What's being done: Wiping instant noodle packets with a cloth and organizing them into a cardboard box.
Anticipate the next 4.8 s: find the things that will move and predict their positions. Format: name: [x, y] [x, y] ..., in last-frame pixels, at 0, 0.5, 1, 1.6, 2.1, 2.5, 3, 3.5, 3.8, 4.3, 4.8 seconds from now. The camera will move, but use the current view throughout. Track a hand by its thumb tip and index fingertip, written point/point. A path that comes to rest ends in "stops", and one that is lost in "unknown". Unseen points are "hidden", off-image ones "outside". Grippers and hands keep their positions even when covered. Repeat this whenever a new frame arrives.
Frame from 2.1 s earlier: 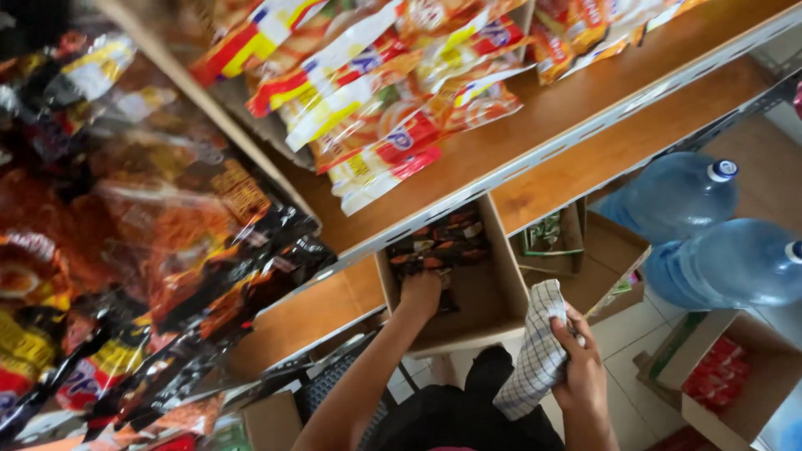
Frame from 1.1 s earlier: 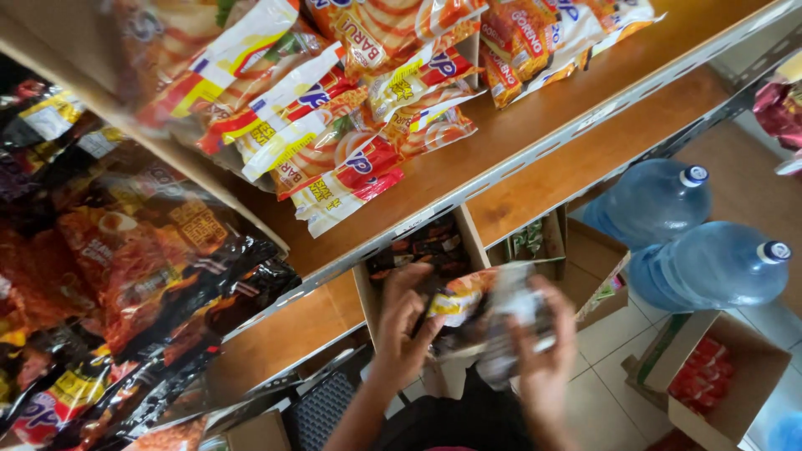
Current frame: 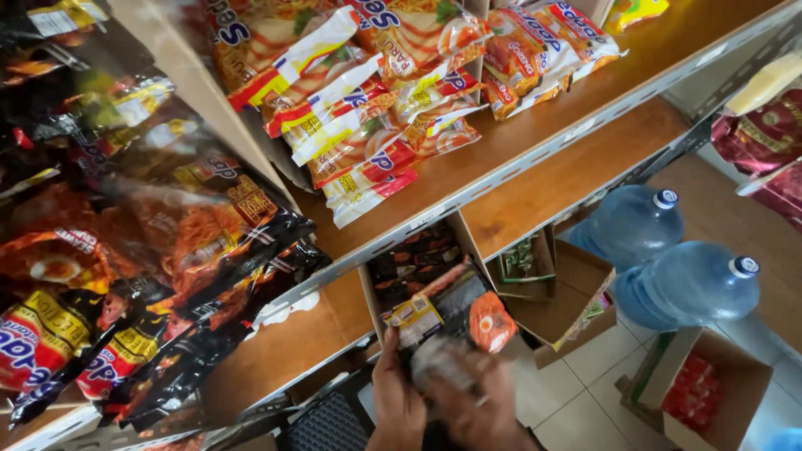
white checkered cloth: [439, 363] [433, 343] [424, 373] [493, 315] [515, 383] [499, 352] [455, 345] [470, 330] [487, 307] [479, 320] [488, 321]
black and orange noodle packet: [449, 319] [444, 309] [437, 329] [435, 337] [435, 351] [463, 313] [449, 306] [448, 324] [445, 333] [430, 328] [421, 325]
left hand: [393, 327]/[413, 315] [408, 333]/[405, 343] [373, 341]/[389, 325] [389, 336]/[395, 330] [376, 321]/[401, 308] [397, 343]/[385, 304] [409, 351]/[413, 302] [431, 359]/[422, 304] [429, 350]/[424, 314] [401, 338]/[404, 301] [380, 336]/[406, 313]
right hand: [502, 328]/[510, 308] [433, 368]/[421, 356] [429, 389]/[415, 380] [488, 323]/[498, 309] [495, 338]/[497, 340] [480, 348]/[487, 341] [448, 358]/[441, 352] [471, 337]/[469, 326] [486, 310]/[485, 298] [474, 307]/[472, 295] [480, 325]/[478, 316]

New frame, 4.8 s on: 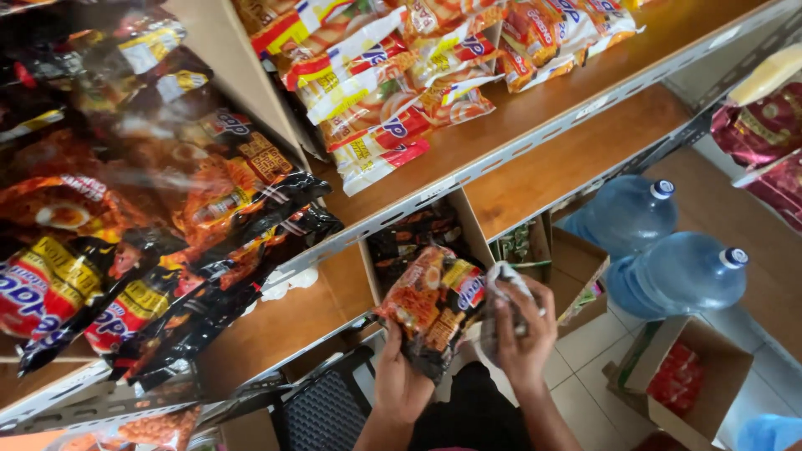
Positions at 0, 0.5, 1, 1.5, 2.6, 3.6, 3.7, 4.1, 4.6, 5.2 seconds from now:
white checkered cloth: [501, 304] [513, 319] [510, 312] [495, 318] [706, 417] [795, 404] [736, 381] [746, 380] [720, 388] outside
black and orange noodle packet: [432, 307] [451, 324] [458, 337] [462, 331] [626, 364] [724, 388] [716, 359] [733, 356] [715, 356] [670, 391]
left hand: [391, 317]/[416, 294] [399, 328]/[422, 299] [426, 336]/[446, 305] [444, 329]/[453, 295] [590, 323]/[606, 311] [717, 380]/[701, 344] [679, 373]/[666, 350] [675, 345]/[690, 322] [660, 335]/[684, 310] [640, 338]/[664, 333]
right hand: [492, 308]/[491, 299] [508, 295]/[505, 285] [505, 310]/[503, 300] [482, 318]/[480, 302] [693, 369]/[681, 350] [793, 403]/outside [746, 409]/[754, 399] [748, 394]/[756, 381] [746, 408]/[751, 392] [732, 415]/[723, 403]

